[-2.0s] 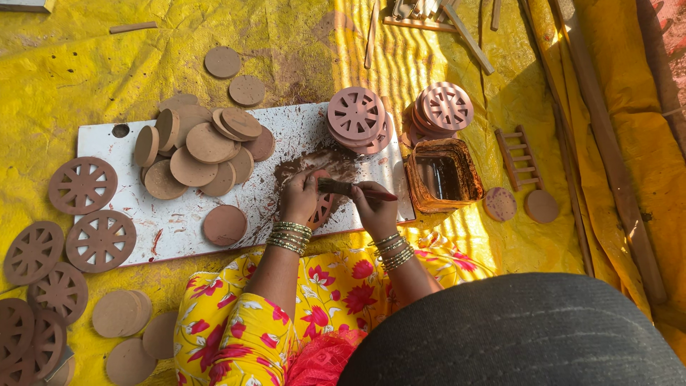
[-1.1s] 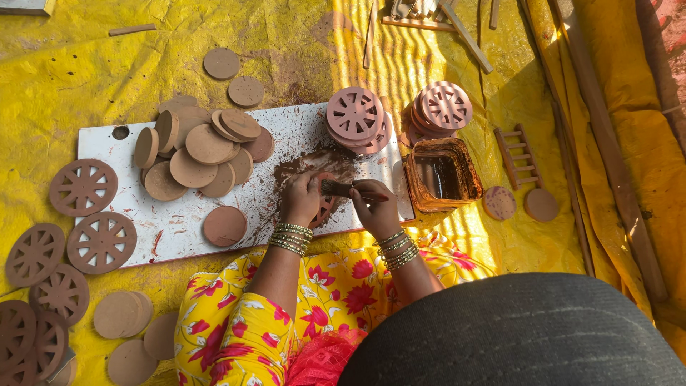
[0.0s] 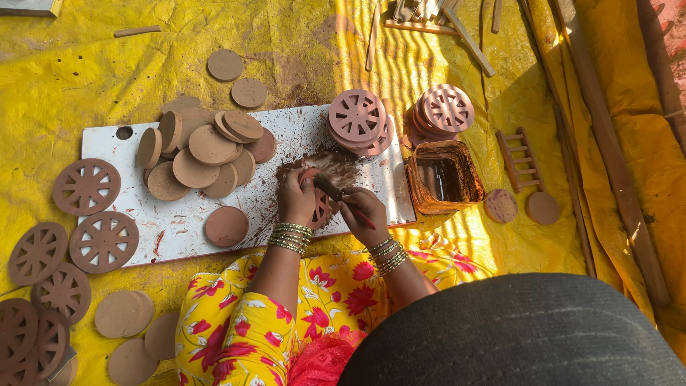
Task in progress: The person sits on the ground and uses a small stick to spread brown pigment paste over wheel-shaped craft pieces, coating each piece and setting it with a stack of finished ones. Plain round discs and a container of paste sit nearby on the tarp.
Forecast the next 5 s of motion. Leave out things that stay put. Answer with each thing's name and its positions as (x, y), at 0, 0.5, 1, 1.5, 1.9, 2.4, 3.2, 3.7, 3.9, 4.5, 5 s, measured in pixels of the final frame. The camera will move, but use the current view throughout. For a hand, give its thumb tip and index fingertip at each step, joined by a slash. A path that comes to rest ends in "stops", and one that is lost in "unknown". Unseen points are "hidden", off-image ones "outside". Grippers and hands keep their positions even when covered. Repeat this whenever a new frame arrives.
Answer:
red-handled paintbrush: (343, 200) (348, 199) (353, 200) (359, 196) (350, 202) (358, 202) (346, 207) (346, 205) (355, 200) stops
left hand: (306, 179)/(302, 170) (312, 181)/(309, 170) (318, 181)/(316, 169) (308, 181)/(305, 171) (305, 180)/(302, 170) (313, 185)/(313, 170) (297, 179)/(294, 169) (316, 174)/(316, 175) (322, 177)/(321, 176) (327, 180)/(333, 177) (329, 181)/(336, 178)
right hand: (338, 208)/(343, 201) (345, 203)/(351, 198) (350, 199)/(356, 196) (354, 196)/(361, 194) (345, 202)/(351, 198) (352, 199)/(358, 197) (344, 207)/(351, 203) (339, 205)/(344, 201) (348, 201)/(354, 195) stops

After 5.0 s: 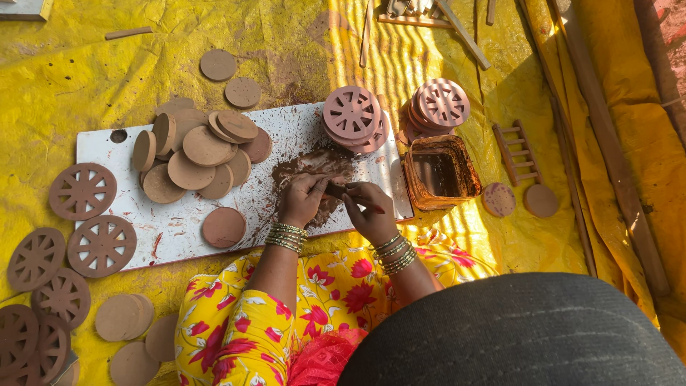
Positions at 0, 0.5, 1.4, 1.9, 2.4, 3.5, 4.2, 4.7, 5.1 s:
reddish-brown spoked craft wheel: (319, 195) (314, 192) (303, 189) (304, 188) (308, 182) (287, 185) (263, 189) (291, 180) (299, 186)
red-handled paintbrush: (353, 197) (352, 196) (351, 201) (350, 199) (338, 211) (346, 200) (356, 184) (356, 190) (358, 203)
left hand: (326, 179)/(333, 175) (303, 169)/(301, 169) (293, 177)/(295, 160) (295, 167)/(292, 153) (293, 176)/(290, 157) (277, 175)/(275, 159) (246, 188)/(234, 169) (273, 164)/(275, 154) (289, 169)/(289, 157)
right hand: (345, 197)/(352, 193) (354, 197)/(353, 192) (345, 201)/(349, 196) (341, 199)/(348, 196) (329, 208)/(337, 206) (338, 201)/(344, 197) (352, 176)/(353, 177) (351, 180)/(352, 182) (354, 202)/(355, 197)

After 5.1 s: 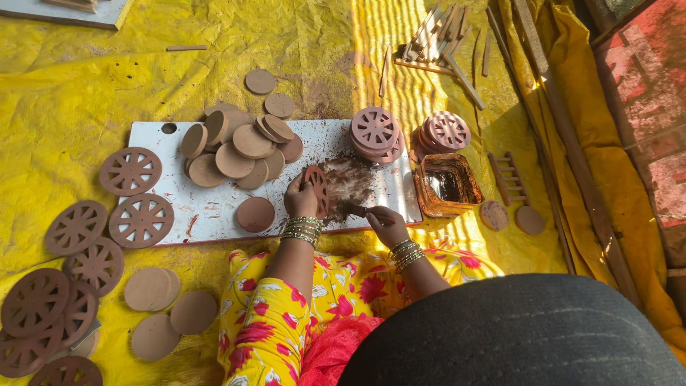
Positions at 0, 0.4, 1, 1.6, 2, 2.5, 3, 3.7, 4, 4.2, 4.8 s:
reddish-brown spoked craft wheel: (315, 193) (309, 190) (306, 201) (308, 198) (304, 199) (298, 204) (301, 208) (304, 207) (305, 197) (305, 195) (307, 191)
red-handled paintbrush: (367, 213) (345, 221) (341, 221) (335, 228) (332, 226) (333, 222) (339, 219) (331, 224) (336, 221) (337, 222) (339, 216)
left hand: (309, 176)/(309, 167) (302, 175)/(303, 172) (296, 177)/(299, 178) (300, 179)/(300, 177) (294, 178)/(294, 179) (286, 188)/(292, 184) (287, 192)/(280, 178) (288, 194)/(282, 180) (294, 181)/(292, 179) (294, 178)/(294, 175) (298, 175)/(297, 169)
right hand: (364, 212)/(364, 208) (349, 223)/(349, 217) (342, 229)/(342, 223) (334, 232)/(333, 224) (332, 229)/(332, 223) (332, 226)/(332, 221) (337, 225)/(337, 218) (332, 232)/(332, 226) (334, 226)/(335, 220) (337, 229)/(338, 224) (339, 220)/(340, 213)

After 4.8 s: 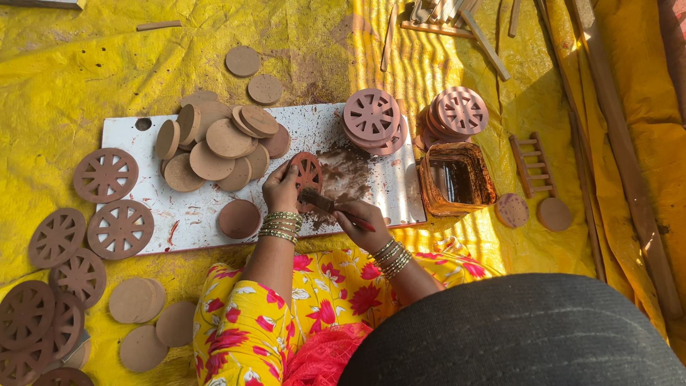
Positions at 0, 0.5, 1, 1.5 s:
reddish-brown spoked craft wheel: (304, 181) (314, 178) (325, 177) (325, 178)
left hand: (295, 164)/(293, 157) (305, 167)/(305, 156) (318, 174)/(319, 163) (321, 178)/(323, 167)

